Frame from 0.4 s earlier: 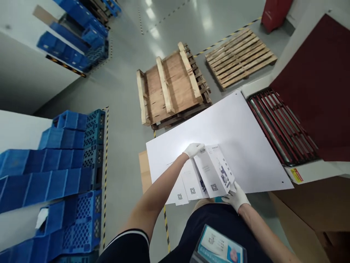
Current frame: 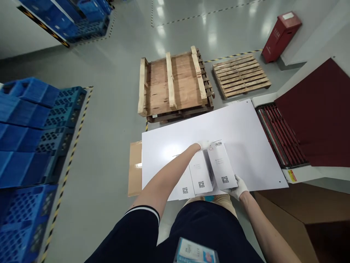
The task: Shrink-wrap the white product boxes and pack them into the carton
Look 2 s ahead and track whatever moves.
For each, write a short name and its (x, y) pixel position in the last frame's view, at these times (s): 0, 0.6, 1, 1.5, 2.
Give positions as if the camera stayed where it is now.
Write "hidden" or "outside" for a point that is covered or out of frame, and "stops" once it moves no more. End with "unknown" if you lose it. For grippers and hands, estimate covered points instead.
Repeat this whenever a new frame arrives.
white product box: (221, 165) (215, 166) stops

